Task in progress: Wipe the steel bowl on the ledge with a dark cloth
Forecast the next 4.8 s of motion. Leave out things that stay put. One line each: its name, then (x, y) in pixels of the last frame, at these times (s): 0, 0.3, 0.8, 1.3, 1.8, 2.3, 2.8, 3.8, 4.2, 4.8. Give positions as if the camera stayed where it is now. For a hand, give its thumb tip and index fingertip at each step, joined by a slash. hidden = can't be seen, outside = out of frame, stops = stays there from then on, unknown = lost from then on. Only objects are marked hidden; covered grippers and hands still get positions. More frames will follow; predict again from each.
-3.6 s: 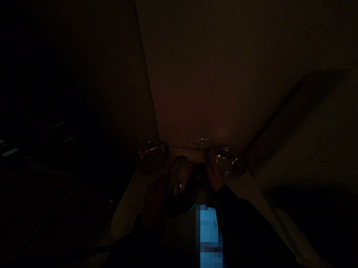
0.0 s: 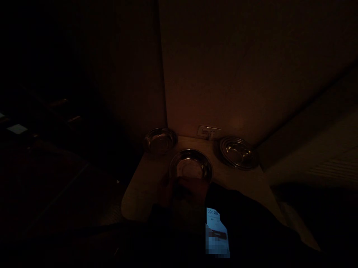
dark cloth: (181, 192) (191, 189) (184, 189) (193, 169) (179, 184) (175, 174) (175, 179) (201, 171) (173, 168) (190, 190)
right hand: (186, 195)/(177, 188) (197, 195)/(188, 195) (190, 189)/(183, 184) (198, 173)/(194, 171) (181, 183)/(174, 179) (177, 180)/(173, 175) (178, 181)/(172, 172) (207, 177)/(201, 175) (176, 175)/(171, 174) (198, 196)/(192, 196)

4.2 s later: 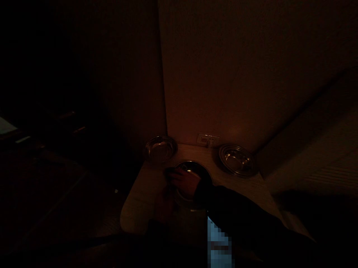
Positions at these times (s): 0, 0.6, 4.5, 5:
dark cloth: (172, 176) (190, 199) (189, 173) (184, 190)
left hand: (174, 188)/(177, 186) (176, 187)/(175, 179) (178, 185)/(176, 180) (178, 186)/(177, 182)
right hand: (176, 183)/(171, 182) (198, 204)/(192, 205) (193, 178)/(188, 179) (187, 189)/(179, 185)

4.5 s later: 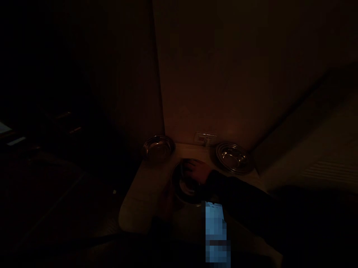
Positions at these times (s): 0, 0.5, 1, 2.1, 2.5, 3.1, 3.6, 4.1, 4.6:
steel bowl: (191, 182) (191, 180) hidden (192, 175) (192, 175) (192, 175) (192, 175) (192, 175) (196, 172)
dark cloth: (187, 171) (182, 188) (184, 196) (196, 177) (190, 172) (156, 200) (158, 200) (162, 206) hidden
right hand: (191, 176)/(187, 177) (185, 186)/(178, 184) (187, 196)/(179, 190) (201, 176)/(193, 171) (192, 170)/(192, 159) (165, 203)/(158, 203) (178, 209)/(166, 205) (221, 182)/(217, 178) (216, 177)/(212, 172)

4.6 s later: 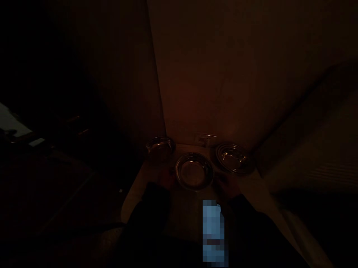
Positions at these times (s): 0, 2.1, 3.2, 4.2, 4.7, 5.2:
stack of nested steel bowls: (234, 158) (236, 155) (195, 165) (194, 168) (213, 168) (233, 163)
left hand: (176, 171)/(177, 169) (223, 150)/(218, 149) unknown
right hand: (214, 177)/(211, 173) (258, 157)/(253, 159) (216, 166)/(213, 171) (213, 168)/(209, 170) (234, 167)/(227, 167) (253, 163)/(248, 162)

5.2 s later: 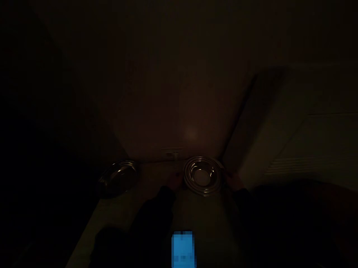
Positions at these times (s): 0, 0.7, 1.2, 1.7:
left hand: (185, 171)/(188, 175) (185, 168)/(187, 172) (183, 178)/(181, 175) (193, 175)/(192, 173)

